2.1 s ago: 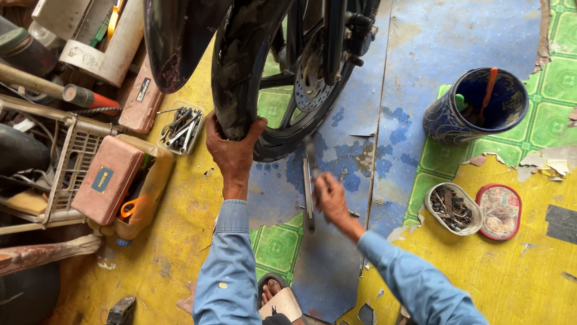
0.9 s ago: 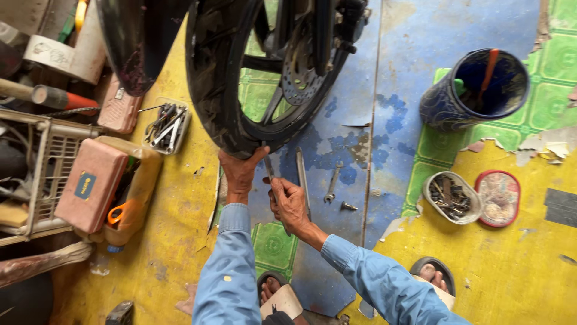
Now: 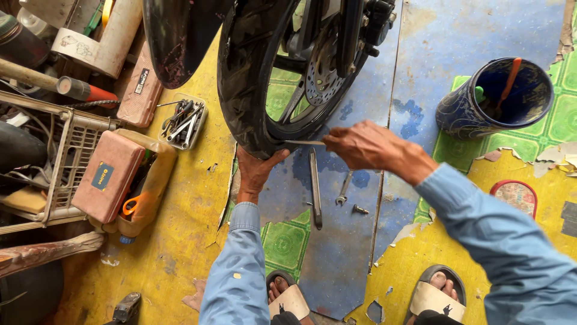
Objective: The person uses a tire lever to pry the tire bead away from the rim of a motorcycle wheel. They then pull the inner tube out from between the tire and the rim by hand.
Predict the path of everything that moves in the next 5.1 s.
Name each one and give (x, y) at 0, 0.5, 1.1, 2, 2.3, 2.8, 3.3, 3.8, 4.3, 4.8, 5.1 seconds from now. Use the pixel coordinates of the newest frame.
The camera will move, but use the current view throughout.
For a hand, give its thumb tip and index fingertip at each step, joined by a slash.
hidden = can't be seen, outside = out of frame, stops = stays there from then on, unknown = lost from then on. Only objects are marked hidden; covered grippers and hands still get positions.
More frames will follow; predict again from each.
metal tire lever: (317, 143) (318, 118) (314, 124) (321, 163) (303, 181) (295, 183) (282, 178) (296, 171) (317, 156) (324, 126) (320, 116)
left hand: (289, 150)/(277, 135) (292, 154)/(275, 130) (292, 154)/(271, 129) (278, 133)/(249, 115) (269, 78)/(234, 60) (281, 130)/(240, 111) (277, 137)/(255, 125) (276, 137)/(253, 121) (279, 143)/(251, 115) (284, 150)/(251, 115) (285, 149)/(250, 116)
right hand: (340, 148)/(328, 141) (336, 114)/(330, 113) (324, 122)/(323, 121) (326, 175)/(326, 174) (308, 193)/(306, 188) (298, 195)/(296, 194) (283, 184)/(279, 183) (296, 178)/(295, 177) (329, 170)/(333, 164) (337, 132)/(356, 125) (331, 108)/(342, 104)

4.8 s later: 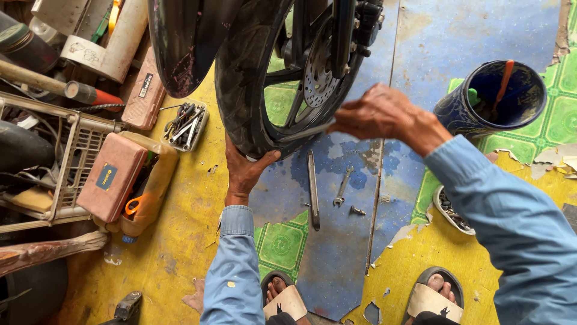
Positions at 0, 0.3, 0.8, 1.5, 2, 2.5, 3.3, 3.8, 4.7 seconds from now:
metal tire lever: (320, 127) (316, 118) (317, 157) (291, 182) (290, 189) (276, 188) (300, 165) (321, 125) (312, 196)
left hand: (281, 151)/(248, 116) (281, 150)/(247, 118) (276, 138)/(244, 117) (267, 118)/(220, 104) (281, 141)/(231, 122) (276, 142)/(249, 124) (273, 141)/(246, 119) (283, 143)/(242, 117) (273, 130)/(243, 121)
right hand: (332, 133)/(351, 127) (327, 110)/(339, 106) (325, 167)/(331, 169) (297, 200)/(291, 191) (292, 202)/(288, 192) (276, 199)/(271, 187) (313, 179)/(314, 170) (340, 121)/(342, 123) (325, 204)/(332, 207)

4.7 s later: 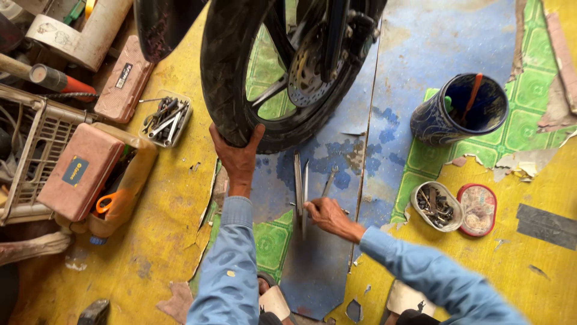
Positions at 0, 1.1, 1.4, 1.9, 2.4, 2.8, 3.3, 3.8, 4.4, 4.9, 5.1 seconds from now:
metal tire lever: (299, 194) (289, 201) stops
motorcycle wheel with black tire: (288, 63) (288, 51) (287, 51) (292, 56) (291, 61) stops
left hand: (263, 127)/(232, 117) (255, 124)/(214, 125) (252, 121)/(212, 122) (249, 116)/(206, 114) (289, 156)/(287, 133) (288, 155)/(291, 144) stops
right hand: (308, 205)/(314, 207) (316, 144)/(310, 116) (309, 139)/(308, 122) (307, 146)/(306, 128) (302, 149)/(304, 135) (306, 149)/(307, 136) (301, 149)/(305, 137) (304, 156)/(301, 134) (302, 149)/(306, 139) (305, 153)/(304, 136) (306, 145)/(302, 128)

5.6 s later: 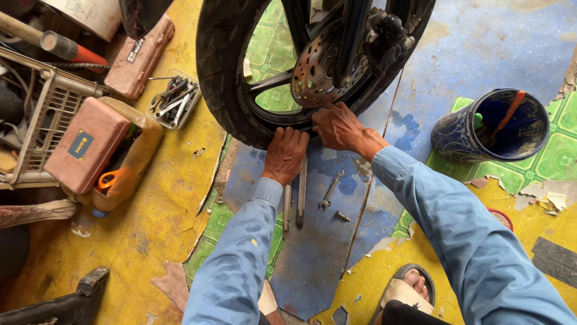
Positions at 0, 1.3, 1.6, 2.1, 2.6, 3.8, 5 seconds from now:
black rubber inner tube: (317, 119) (317, 128) (320, 122) hidden hidden (349, 115) (370, 96)
left hand: (296, 145)/(301, 144) (298, 145)/(302, 142) (299, 147)/(305, 143) (297, 147)/(302, 131) (277, 144)/(276, 128) (295, 145)/(298, 141) (287, 148)/(287, 132)
right hand: (316, 127)/(322, 126) (315, 136)/(327, 128) (314, 135)/(316, 121) (314, 128)/(312, 119) (328, 121)/(325, 111) (337, 118)/(340, 120) (316, 133)/(319, 125)

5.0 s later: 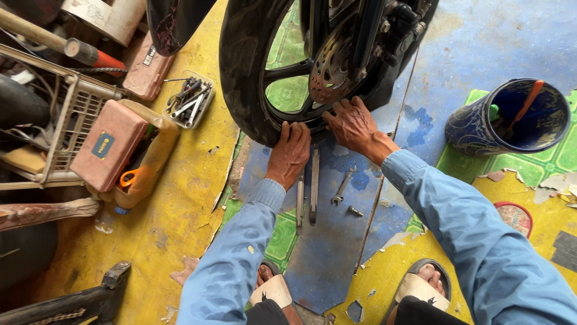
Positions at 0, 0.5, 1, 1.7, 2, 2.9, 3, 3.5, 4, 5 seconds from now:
black rubber inner tube: (382, 90) (381, 90) (409, 76) (398, 91) (405, 93) (413, 107) (412, 108) (414, 107) (425, 92) (432, 87)
left hand: (299, 144)/(299, 128) (291, 143)/(292, 133) (310, 140)/(317, 131) (292, 142)/(289, 130) (298, 149)/(299, 135) (285, 142)/(288, 124) (284, 140)/(285, 126) (270, 140)/(273, 121) (288, 143)/(292, 134) (296, 142)/(301, 122)
right hand: (328, 128)/(331, 120) (323, 128)/(326, 121) (358, 116)/(355, 106) (330, 124)/(326, 115) (347, 120)/(337, 113) (329, 134)/(317, 114) (316, 136)/(310, 119) (309, 130)/(318, 122) (338, 124)/(335, 119) (329, 131)/(318, 115)

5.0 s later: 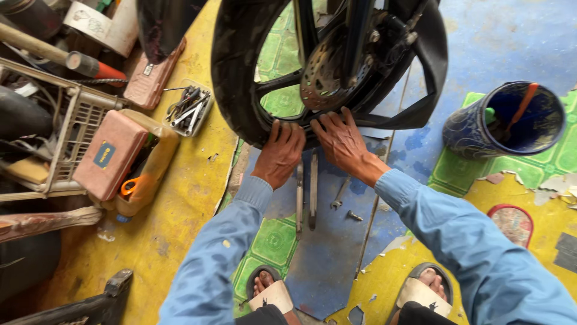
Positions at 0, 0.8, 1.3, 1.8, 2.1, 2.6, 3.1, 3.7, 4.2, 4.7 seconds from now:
black rubber inner tube: (427, 92) (441, 98) (434, 50) (393, 99) (358, 118) (312, 106) (320, 103) (323, 113) (341, 101) (283, 84)
left hand: (294, 149)/(299, 129) (286, 145)/(288, 141) (285, 148)/(296, 135) (276, 130)/(282, 119) (267, 119)/(269, 106) (273, 119)/(217, 96) (273, 80)/(205, 37) (269, 69)/(206, 24) (267, 63)/(205, 22) (246, 68)/(207, 32)
right hand: (327, 137)/(316, 121) (328, 125)/(325, 123) (393, 78)/(397, 64) (413, 67)/(417, 68) (378, 102)/(382, 111) (371, 95)/(390, 80) (335, 132)/(332, 121) (320, 150)/(322, 146) (344, 125)/(355, 89) (308, 76)/(295, 31)

